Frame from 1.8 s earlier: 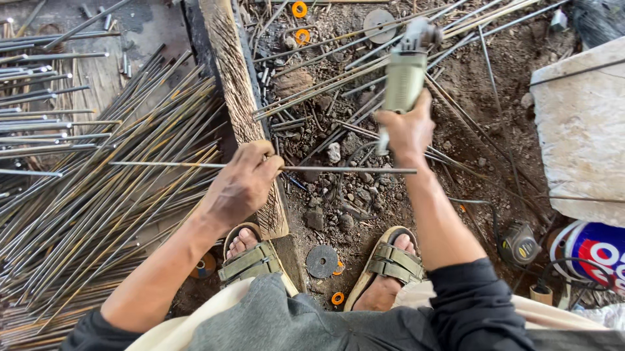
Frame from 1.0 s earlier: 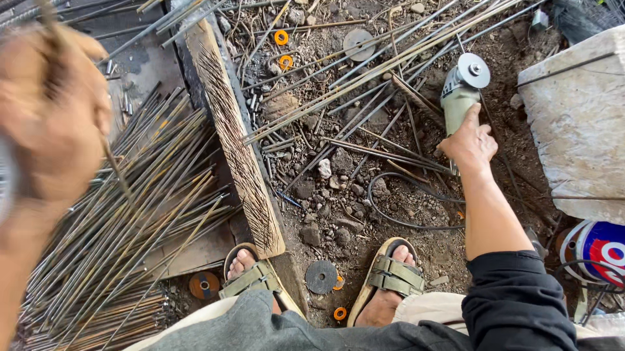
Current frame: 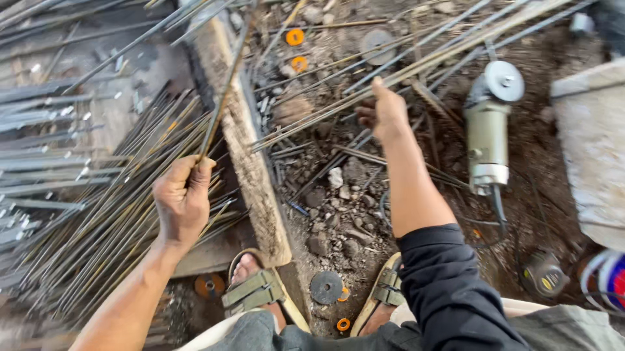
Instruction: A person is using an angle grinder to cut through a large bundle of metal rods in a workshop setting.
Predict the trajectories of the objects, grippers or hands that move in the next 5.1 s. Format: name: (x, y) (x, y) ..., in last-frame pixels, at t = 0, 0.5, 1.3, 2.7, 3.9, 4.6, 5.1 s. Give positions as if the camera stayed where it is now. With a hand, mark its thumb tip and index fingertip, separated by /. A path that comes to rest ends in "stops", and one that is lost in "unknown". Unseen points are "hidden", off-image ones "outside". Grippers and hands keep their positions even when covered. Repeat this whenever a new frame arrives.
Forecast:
single short metal rod: (225, 90) (148, 117) hidden (181, 138) hidden hidden hidden
bundle of long metal rods: (400, 76) (390, 82) (291, 123) (267, 138) (286, 129) (294, 126) (291, 127)
left hand: (204, 163)/(211, 168) (146, 195)/(159, 197) (190, 161)/(192, 170) (158, 187)/(167, 176) (212, 154)/(214, 161) (219, 153)/(211, 167) (218, 155)/(210, 167)
right hand: (378, 84)/(375, 95) (396, 74)/(389, 81) (229, 184)/(235, 185) (262, 138)/(262, 133) (294, 139)/(292, 131) (305, 132)/(308, 124) (298, 135)/(299, 127)

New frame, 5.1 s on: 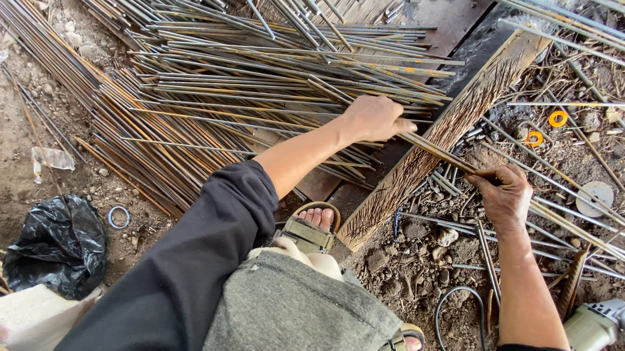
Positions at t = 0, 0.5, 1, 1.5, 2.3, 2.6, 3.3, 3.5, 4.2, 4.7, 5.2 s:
pale green angle grinder: (590, 329) (590, 329) (590, 329) (599, 339) outside (507, 194) (440, 172) stops
bundle of long metal rods: (469, 170) (493, 171) (429, 142) (433, 144) (456, 146) (456, 146) (480, 166) (478, 163) (480, 166) stops
left hand: (412, 133)/(387, 128) (396, 132)/(379, 121) (294, 76)/(272, 62) (279, 66)/(257, 57) (348, 121)/(333, 122) (401, 235)/(396, 246) (389, 131)/(379, 109) (386, 120)/(375, 113) (394, 124)/(374, 115) (403, 105)/(370, 112) (405, 93)/(376, 108)
right hand: (469, 182)/(479, 178) (440, 204)/(452, 191) (486, 273)/(502, 267) (545, 329)/outside (601, 285)/outside (446, 209)/(487, 203) (397, 204)/(436, 190) (399, 200)/(436, 189) (399, 203)/(435, 190) stops

